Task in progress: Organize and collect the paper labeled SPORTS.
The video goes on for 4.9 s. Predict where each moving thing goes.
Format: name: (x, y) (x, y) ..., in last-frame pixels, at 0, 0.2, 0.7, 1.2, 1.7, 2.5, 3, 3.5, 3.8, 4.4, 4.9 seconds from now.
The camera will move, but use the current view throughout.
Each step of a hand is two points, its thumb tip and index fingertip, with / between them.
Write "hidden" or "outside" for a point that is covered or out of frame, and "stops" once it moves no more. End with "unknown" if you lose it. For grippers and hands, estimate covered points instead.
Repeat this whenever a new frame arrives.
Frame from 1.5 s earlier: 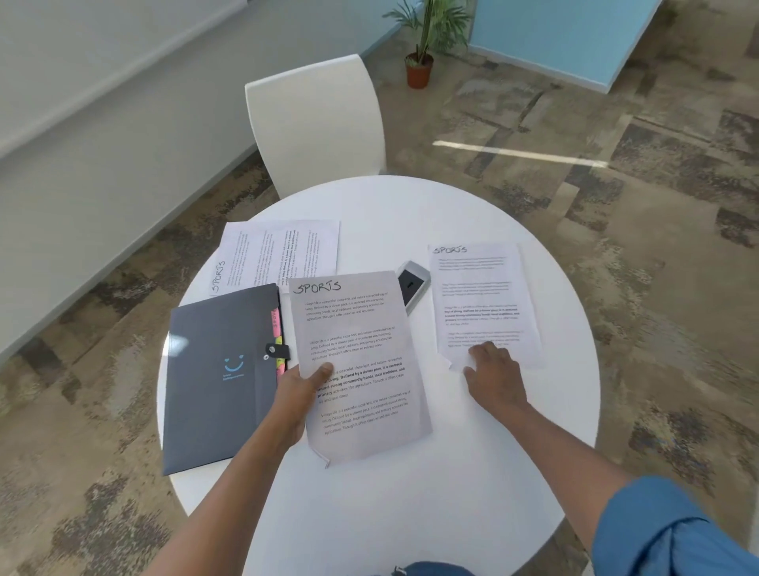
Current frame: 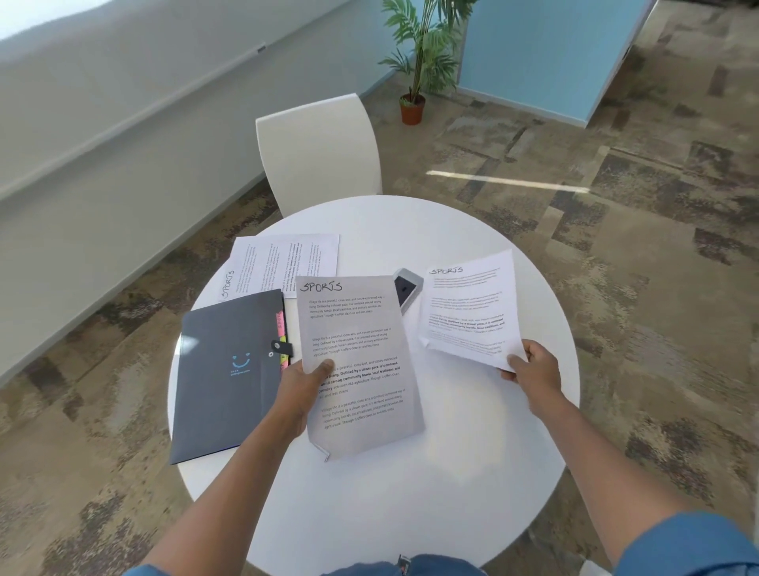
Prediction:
stack of SPORTS papers: (359, 362) (365, 367) (352, 393) (364, 397) (364, 388) (359, 388) (313, 380) (267, 349) (256, 337) (258, 343) (288, 363)
white SPORTS sheet: (472, 310) (476, 302) (414, 363) (367, 393) hidden hidden hidden hidden hidden hidden hidden
white SPORTS sheet: (282, 265) (282, 265) (282, 265) (282, 265) (282, 265) (282, 265) (282, 265) (282, 265) (282, 265) (299, 261) (360, 275)
left hand: (331, 363)/(333, 360) (336, 367)/(338, 363) (347, 382)/(350, 378) (341, 388)/(338, 379) (331, 391)/(334, 384) (327, 393)/(327, 384) (282, 388)/(283, 380) (236, 357)/(238, 352) (230, 343)/(233, 342) (233, 350)/(234, 349) (260, 368)/(262, 365)
right hand: (513, 361)/(508, 347) (516, 359)/(514, 347) (478, 404)/(472, 392) (442, 420)/(435, 409) (425, 408)/(430, 394) (406, 415)/(405, 403) (368, 386)/(371, 389) (336, 319)/(336, 318) (330, 302)/(331, 290) (340, 294)/(341, 297) (383, 322)/(386, 324)

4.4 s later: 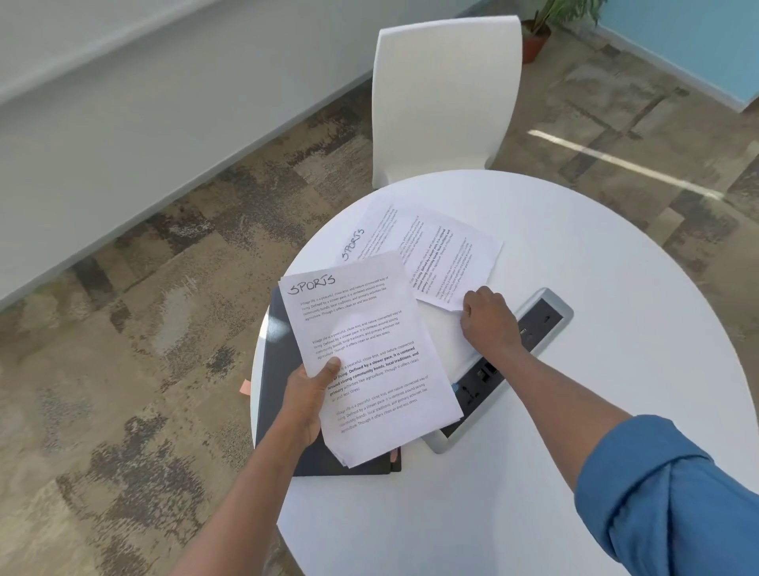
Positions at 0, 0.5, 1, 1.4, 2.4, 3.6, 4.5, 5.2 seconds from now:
stack of SPORTS papers: (370, 357) (415, 406) (467, 476) (475, 494) (560, 501) (591, 533) (574, 516) (561, 529)
white SPORTS sheet: (421, 252) (520, 305) (536, 412) (553, 483) hidden hidden hidden hidden
left hand: (342, 364)/(338, 356) (382, 405)/(382, 398) (435, 475)/(437, 460) (472, 489)/(472, 475) (516, 510)/(518, 485) (527, 531)/(537, 518) (508, 514)/(511, 506) (494, 514)/(493, 509)
right hand: (470, 311)/(471, 315) (540, 377)/(546, 382) (551, 509)/(549, 503) outside (631, 516)/(648, 467) (641, 559)/(642, 552) (627, 555)/(616, 541) (612, 550)/(609, 533)

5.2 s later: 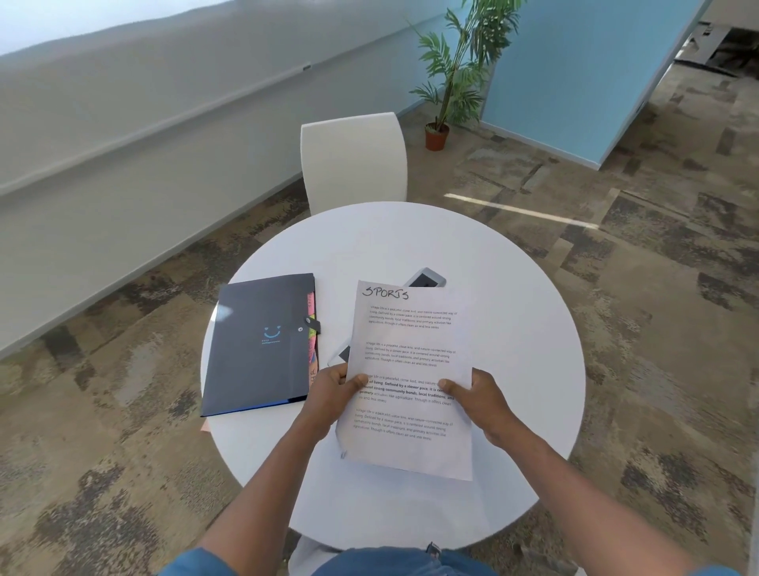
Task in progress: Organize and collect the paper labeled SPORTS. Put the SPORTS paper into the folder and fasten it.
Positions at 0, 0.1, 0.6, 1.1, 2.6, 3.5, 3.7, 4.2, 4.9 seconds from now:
stack of SPORTS papers: (409, 378) (405, 377) (392, 377) (385, 362) (292, 317) (296, 330) (303, 335) (320, 371) (331, 368)
dark gray smiley folder: (261, 342) (261, 342) (261, 342) (259, 340) (246, 330) (254, 335) (262, 339) (281, 351) (291, 352)
left hand: (366, 377)/(368, 379) (362, 376)/(364, 377) (299, 372)/(292, 361) (309, 369)/(286, 364) (249, 356)/(260, 358) (261, 354)/(274, 355) (273, 358)/(284, 355) (293, 375)/(306, 367) (317, 380)/(323, 382)
right hand: (440, 381)/(438, 373) (433, 379)/(432, 371) (417, 377)/(417, 372) (408, 360)/(408, 356) (303, 315)/(307, 312) (293, 321)/(301, 322) (304, 328)/(311, 333) (314, 346)/(314, 348) (366, 346)/(370, 338)

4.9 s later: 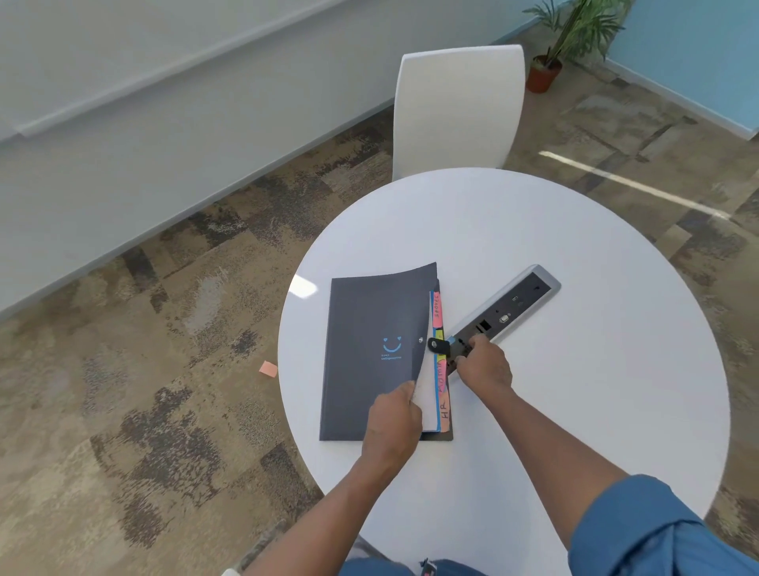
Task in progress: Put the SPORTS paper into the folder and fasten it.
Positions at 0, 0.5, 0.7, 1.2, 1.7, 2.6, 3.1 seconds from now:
dark gray smiley folder: (381, 355) (385, 355) (384, 355) (384, 354) (382, 354) (382, 354) (393, 309)
left hand: (412, 399)/(417, 399) (399, 397)/(408, 357) (410, 410)/(418, 363) (405, 397)/(418, 357) (404, 397)/(418, 355) (338, 374)/(323, 357) (346, 306)/(341, 290)
right hand: (462, 358)/(467, 347) (448, 358)/(442, 341) (438, 369)/(428, 347) (442, 371)/(430, 342) (431, 365)/(428, 340) (438, 390)/(442, 377) (437, 356)/(445, 351)

